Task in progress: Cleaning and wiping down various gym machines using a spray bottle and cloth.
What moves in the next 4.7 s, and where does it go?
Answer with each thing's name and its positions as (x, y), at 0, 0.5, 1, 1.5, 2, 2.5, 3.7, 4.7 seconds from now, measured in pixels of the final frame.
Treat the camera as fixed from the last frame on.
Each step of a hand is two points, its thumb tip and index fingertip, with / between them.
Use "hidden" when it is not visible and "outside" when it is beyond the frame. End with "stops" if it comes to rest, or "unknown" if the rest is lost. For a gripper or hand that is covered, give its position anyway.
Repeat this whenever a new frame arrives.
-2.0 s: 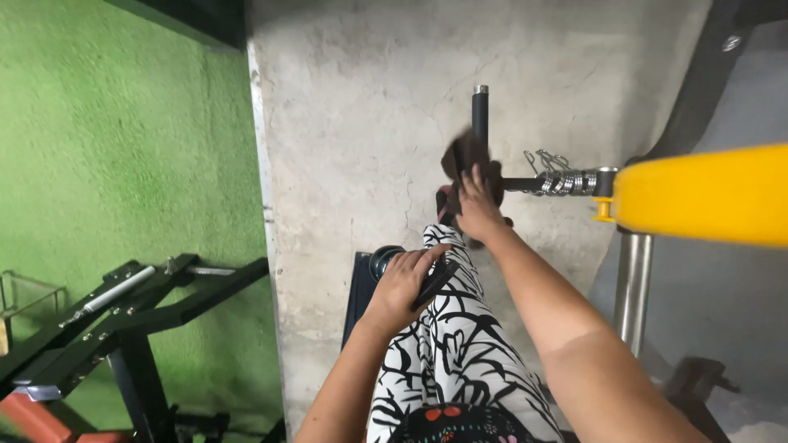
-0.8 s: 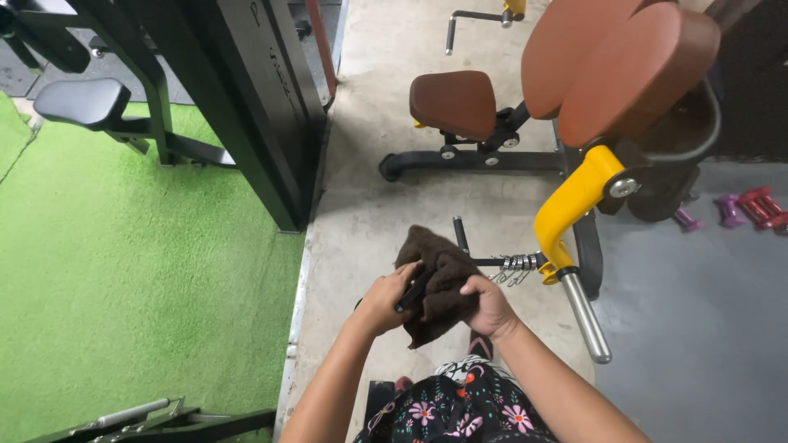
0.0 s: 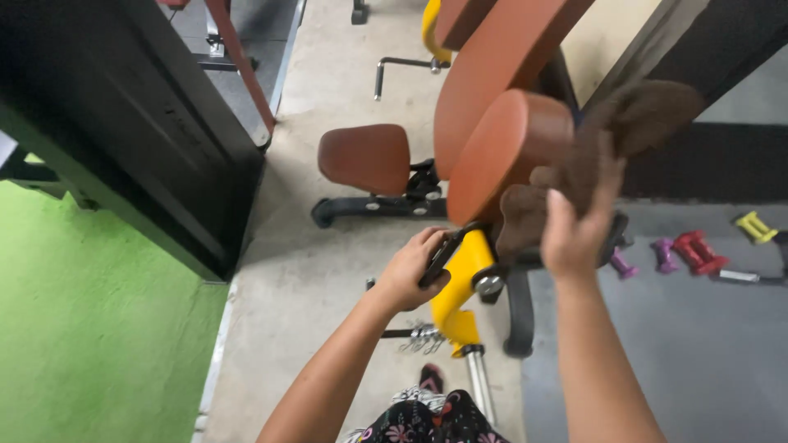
dark brown cloth: (603, 154) (526, 154) (529, 141) (532, 143) (519, 152) (481, 196) (453, 215) (289, 184)
black spray bottle: (433, 263) (495, 235) (499, 239) (471, 244) (360, 250) (295, 245) (351, 237) (249, 170)
left hand: (444, 276)/(451, 234) (502, 246)/(511, 206) (503, 251)/(511, 218) (476, 256)/(485, 221) (361, 265)/(380, 232) (297, 258)/(316, 229) (352, 247)/(370, 219) (244, 180)/(274, 167)
right hand: (552, 190)/(589, 138) (520, 112)/(519, 84) (500, 92)/(497, 107) (511, 153)/(520, 127) (472, 152)/(488, 102) (462, 204)/(474, 162) (419, 215)/(427, 204) (314, 184)/(324, 186)

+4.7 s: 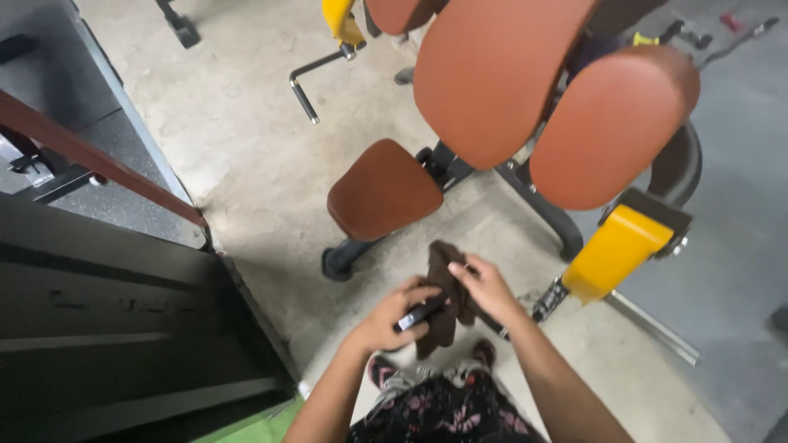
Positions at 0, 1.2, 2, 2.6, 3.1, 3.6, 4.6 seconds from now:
dark brown cloth: (446, 293) (426, 191) outside (508, 71) outside (476, 23) (444, 49)
black spray bottle: (416, 316) (387, 203) (440, 110) (386, 107) (386, 74) (416, 84) (411, 97)
left hand: (425, 331)/(440, 294) (397, 209)/(405, 182) (449, 116)/(459, 92) (393, 115)/(409, 92) (390, 84)/(413, 53) (423, 91)/(435, 63) (415, 107)/(423, 76)
right hand: (453, 271)/(449, 263) (441, 179)/(428, 164) outside (502, 87)/(511, 84) outside (461, 36)/(461, 26) (435, 63)/(429, 55)

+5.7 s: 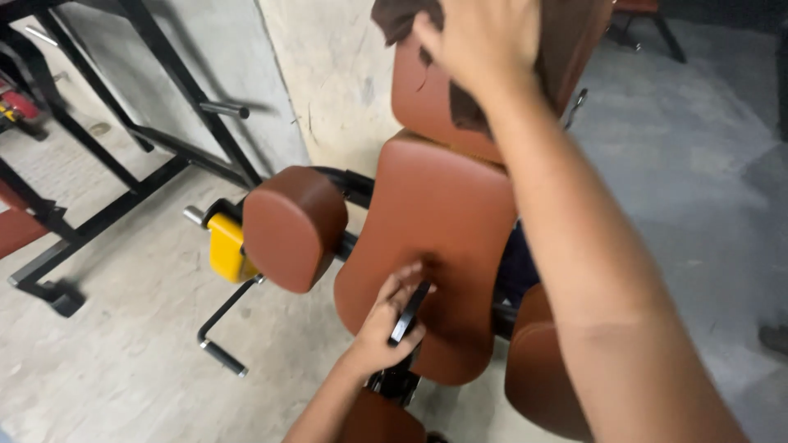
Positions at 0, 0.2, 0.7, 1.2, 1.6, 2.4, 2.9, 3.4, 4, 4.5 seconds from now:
dark brown cloth: (505, 49) (480, 58) (514, 81) (506, 23) (440, 73) (365, 407) (377, 426) (370, 424) outside (358, 384)
black spray bottle: (408, 317) (433, 274) (445, 268) (449, 274) (428, 294) outside outside outside outside outside
left hand: (417, 329)/(427, 288) (449, 283)/(454, 240) (453, 281)/(449, 229) (459, 284)/(450, 235) (442, 308)/(438, 257) outside/(336, 432) outside outside outside outside
right hand: (423, 17)/outside (422, 76)/(418, 21) (473, 133)/(485, 93) outside (382, 119)/(378, 63) (389, 377)/(365, 377) (384, 392)/(366, 399) outside/(366, 418) outside (364, 405)/(359, 383)

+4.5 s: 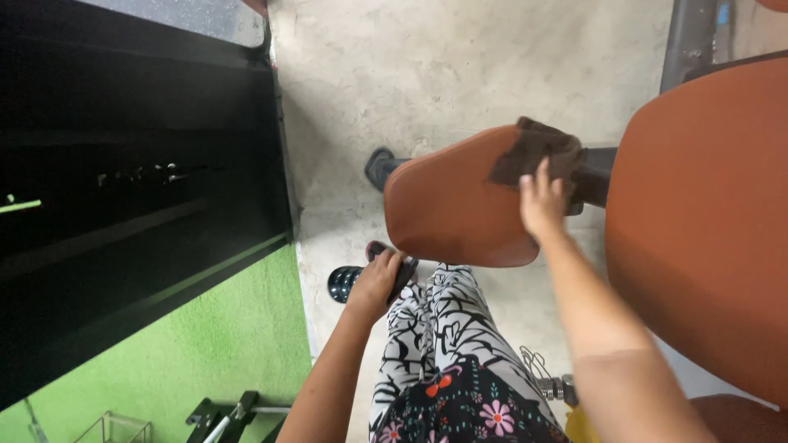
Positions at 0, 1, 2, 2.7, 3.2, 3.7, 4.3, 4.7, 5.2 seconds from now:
dark brown cloth: (537, 160) (498, 127) (351, 242) (421, 249) (478, 209) (520, 166) (490, 184) (489, 217) (410, 199)
black spray bottle: (372, 283) (391, 304) (278, 353) (317, 333) (356, 285) (387, 237) (388, 225) (413, 206) (359, 152)
left hand: (395, 286)/(402, 255) (403, 310)/(397, 271) (287, 359)/(284, 326) (326, 341)/(332, 307) (367, 302)/(382, 260) (394, 251)/(411, 209) (388, 239)/(411, 198) (408, 223)/(442, 187) (353, 173)/(399, 156)
right hand: (519, 181)/(538, 159) (491, 156)/(488, 128) (355, 262)/(361, 247) (401, 267)/(435, 246) (457, 193)/(488, 170) (513, 145)/(539, 124) (476, 169)/(478, 141) (468, 237)/(510, 216) (418, 218)/(432, 208)

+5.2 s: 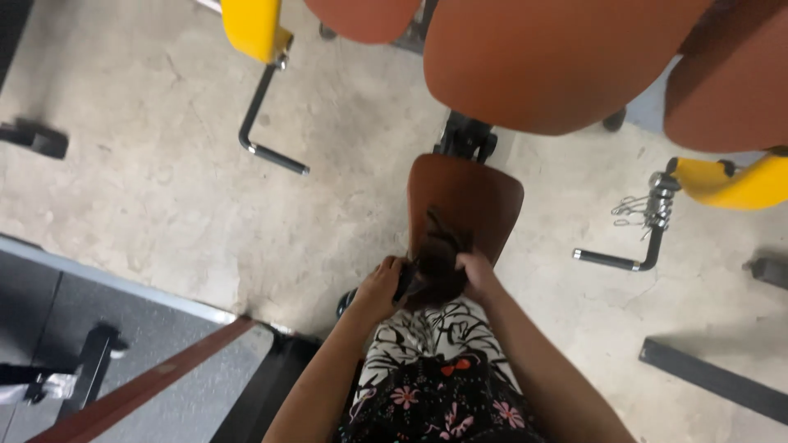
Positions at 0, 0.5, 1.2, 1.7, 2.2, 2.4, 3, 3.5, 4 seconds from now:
dark brown cloth: (440, 265) (434, 205) (512, 16) outside outside outside outside outside outside
black spray bottle: (392, 288) (381, 257) (386, 152) (314, 147) (253, 107) (253, 104) (262, 43) outside outside
left hand: (405, 299)/(405, 260) (399, 248)/(382, 211) (405, 141)/(375, 91) (329, 142)/(321, 94) (269, 112)/(273, 57) (268, 110)/(276, 56) (273, 60)/outside outside outside
right hand: (457, 263)/(454, 250) (454, 206)/(431, 194) outside outside outside outside outside outside outside

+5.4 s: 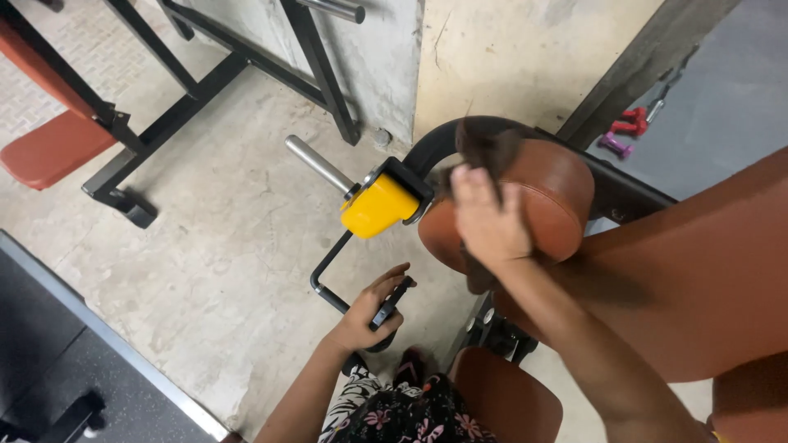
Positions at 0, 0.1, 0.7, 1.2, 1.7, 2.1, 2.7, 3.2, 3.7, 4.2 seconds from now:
dark brown cloth: (484, 178) (448, 200) (486, 223) (549, 259) (523, 160) (554, 180) (539, 189) (569, 244) (420, 321) (325, 283)
black spray bottle: (387, 310) (387, 312) (383, 312) (455, 264) (450, 291) (424, 299) (396, 296) (438, 322) (381, 319) (286, 307)
left hand: (394, 318)/(409, 280) (393, 320)/(406, 281) (392, 319)/(407, 281) (460, 278)/(474, 236) (468, 300)/(487, 258) (429, 313)/(441, 274) (399, 306)/(415, 266) (443, 337)/(458, 295) (389, 330)/(396, 293) (293, 323)/(302, 285)
right hand: (461, 204)/(463, 170) (441, 224)/(431, 193) (506, 253)/(495, 230) (553, 259)/(579, 240) (507, 172)/(508, 139) (431, 197)/(444, 179) (456, 194)/(466, 174) (587, 247)/(581, 218) (465, 308)/(462, 324) (352, 278)/(337, 275)

